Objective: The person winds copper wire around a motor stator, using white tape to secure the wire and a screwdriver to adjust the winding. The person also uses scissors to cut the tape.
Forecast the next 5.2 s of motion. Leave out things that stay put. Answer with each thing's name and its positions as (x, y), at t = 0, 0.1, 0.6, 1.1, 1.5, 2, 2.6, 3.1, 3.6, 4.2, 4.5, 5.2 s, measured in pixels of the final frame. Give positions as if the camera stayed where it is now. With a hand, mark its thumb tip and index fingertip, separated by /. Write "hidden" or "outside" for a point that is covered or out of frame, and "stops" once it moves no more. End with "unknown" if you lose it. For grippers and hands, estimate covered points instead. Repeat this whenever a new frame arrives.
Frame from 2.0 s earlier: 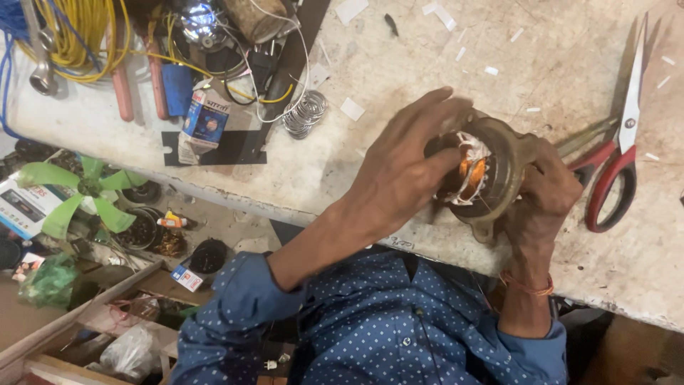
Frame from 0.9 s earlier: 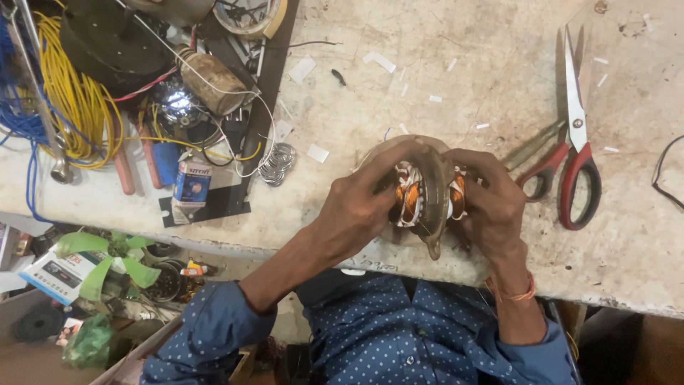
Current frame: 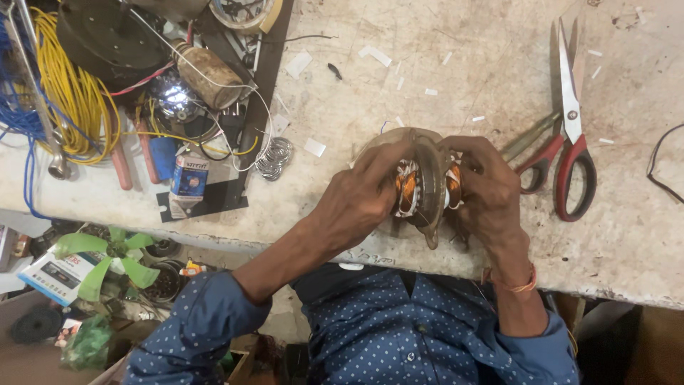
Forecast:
motor stator with copper windings: (427, 186) (428, 186) (430, 184) (427, 185) (429, 184) (437, 181) (434, 183) (437, 182) (437, 184) (445, 182) (444, 179) (454, 177)
left hand: (389, 181)/(384, 181) (387, 182)/(382, 183) (389, 180)/(386, 181) (388, 182)/(377, 189) (383, 184)/(373, 190) (398, 176)/(401, 170) (390, 171)/(393, 167) (389, 184)/(387, 183) (391, 180)/(388, 179) (400, 176)/(396, 178) (407, 191)/(406, 162) (416, 173)/(440, 129)
right hand: (455, 175)/(447, 168) (456, 175)/(447, 166) (451, 177)/(441, 162) (452, 176)/(443, 170) (452, 177)/(449, 169) (447, 178)/(444, 162) (456, 173)/(448, 162) (465, 179)/(455, 164) (452, 182)/(455, 176) (448, 183)/(451, 174) (454, 179)/(456, 160) (488, 179)/(480, 165)

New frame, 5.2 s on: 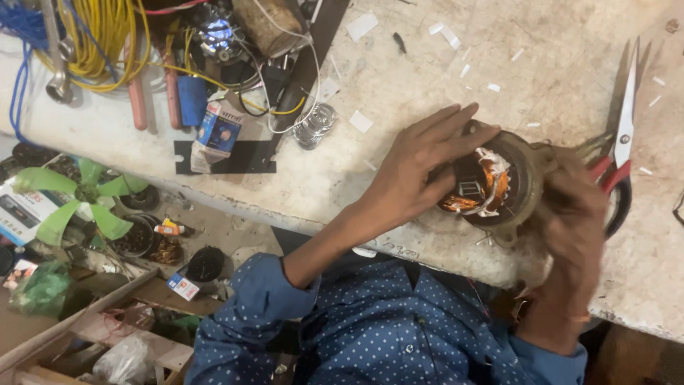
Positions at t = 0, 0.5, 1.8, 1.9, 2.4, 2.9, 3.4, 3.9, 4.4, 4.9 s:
motor stator with copper windings: (492, 182) (486, 183) (505, 182) stops
greenish tester screwdriver: (590, 147) (617, 138) (580, 199) (582, 198) (583, 188) (577, 189) (579, 191) (580, 193) (578, 196) (592, 204)
left hand: (452, 171)/(493, 130) (438, 178)/(485, 135) (455, 175)/(500, 131) (456, 175)/(501, 131) (460, 176)/(502, 132) (459, 176)/(502, 136) (461, 176)/(502, 135) (460, 176)/(502, 135) (458, 173)/(500, 133) (458, 171)/(503, 132)
right hand: (522, 189)/(520, 174) (584, 183)/(573, 162) (553, 191)/(566, 188) (552, 193)/(557, 195) (566, 179)/(571, 172) (561, 178)/(556, 174) (568, 181)/(558, 175) (565, 188)/(555, 186) (561, 199)/(556, 187) (570, 203)/(570, 195)

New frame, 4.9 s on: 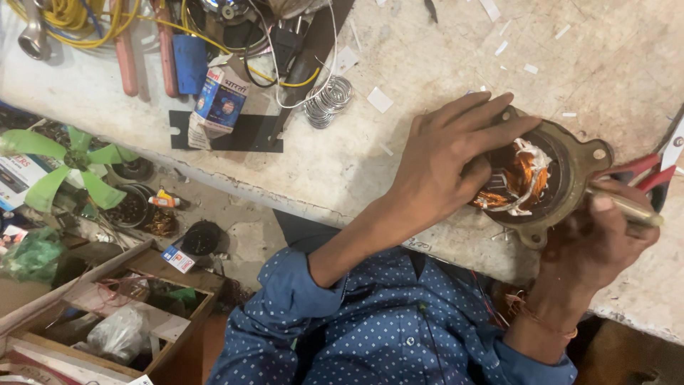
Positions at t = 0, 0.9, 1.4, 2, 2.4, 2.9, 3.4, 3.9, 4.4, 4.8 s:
greenish tester screwdriver: (623, 204) (609, 192) (626, 200) (606, 191) (630, 198) (631, 200) (619, 195) (632, 198) (628, 196) (627, 193)
right hand: (593, 200)/(594, 191) (582, 186)/(593, 180) (591, 195)/(588, 189) (575, 187)/(574, 182) (602, 192)/(597, 188) (595, 192)/(592, 187) (593, 187)/(593, 182) (595, 189)/(597, 184) (604, 187)/(622, 186) (596, 189)/(603, 189)

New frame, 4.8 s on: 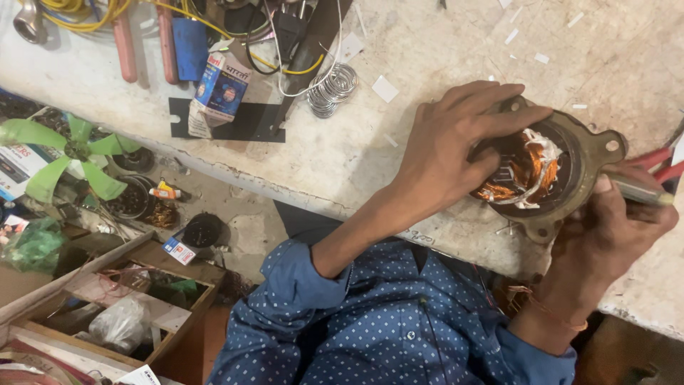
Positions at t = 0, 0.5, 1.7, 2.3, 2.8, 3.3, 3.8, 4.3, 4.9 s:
motor stator with copper windings: (539, 168) (535, 170) (495, 164) (532, 170) (536, 170) (532, 172) (531, 165) stops
greenish tester screwdriver: (636, 188) (658, 157) (607, 114) stops
left hand: (486, 148)/(542, 115) (479, 153)/(537, 120) (451, 147)/(503, 106) (470, 145)/(529, 113) (473, 153)/(535, 117) (477, 142)/(548, 111) (472, 140)/(541, 103) (480, 132)/(542, 103) (465, 129)/(499, 90)
right hand: (603, 184)/(611, 184) (638, 163)/(673, 153) (501, 191)/(516, 169) (515, 204)/(538, 149) (528, 211)/(568, 137) (488, 198)/(529, 149) (512, 190)/(539, 146) (510, 180)/(534, 152) (562, 202)/(573, 152)

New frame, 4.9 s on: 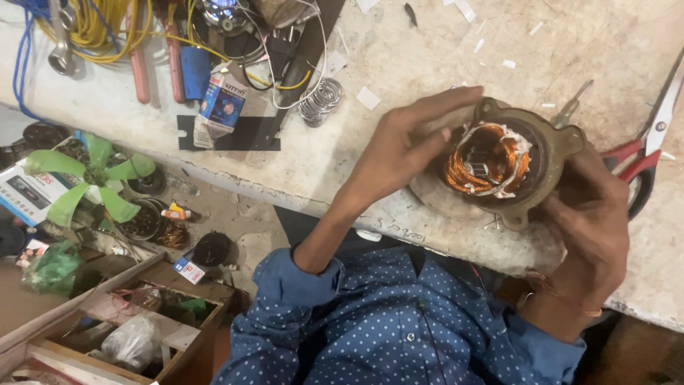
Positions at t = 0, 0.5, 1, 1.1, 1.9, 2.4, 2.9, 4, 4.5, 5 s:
red-handled scissors: (655, 140) (655, 140) (654, 139) (653, 141) (633, 151) (616, 161) (611, 250) (412, 201) (426, 206) (411, 205)
small piece of white insulating tape: (335, 63) hidden hidden hidden (340, 73) (322, 70) (428, 100) (402, 123) (407, 112) (413, 117)
left hand: (447, 134)/(474, 96) (344, 85)/(349, 56) (339, 85)/(325, 58) (335, 82)/(325, 55) (326, 92)/(331, 80) (337, 81)/(333, 69) (421, 111)/(432, 83) (406, 127)/(406, 107) (405, 122)/(397, 94) (415, 124)/(412, 104)
right hand: (545, 198)/(550, 150) (564, 158)/(583, 132) (559, 169)/(573, 139) (558, 170)/(574, 141) (580, 196)/(646, 166) (600, 205)/(648, 169) (605, 276)/(537, 236) (382, 262)/(398, 222) (380, 271)/(404, 205) (376, 267)/(399, 217)

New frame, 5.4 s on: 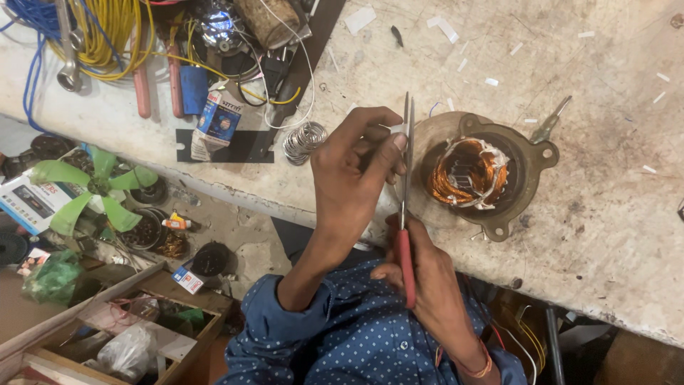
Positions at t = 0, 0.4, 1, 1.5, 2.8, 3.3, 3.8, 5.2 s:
red-handled scissors: (404, 214) (422, 217) (609, 134) (605, 130) stops
small piece of white insulating tape: (399, 129) (405, 133) (444, 152) (476, 185) hidden hidden hidden hidden
left hand: (400, 140)/(397, 121) (405, 142)/(403, 122) (432, 157)/(440, 142) (471, 191)/(483, 162) (445, 185)/(450, 172) (446, 184)/(451, 169) (450, 181)/(451, 172) (445, 157)/(478, 119)
right hand: (378, 269)/(396, 224) (392, 272)/(406, 227) (566, 185)/(604, 164) (498, 212)/(524, 189) (492, 181)/(514, 148) (489, 179)/(512, 149) (491, 179)/(514, 149) (494, 175)/(515, 144)

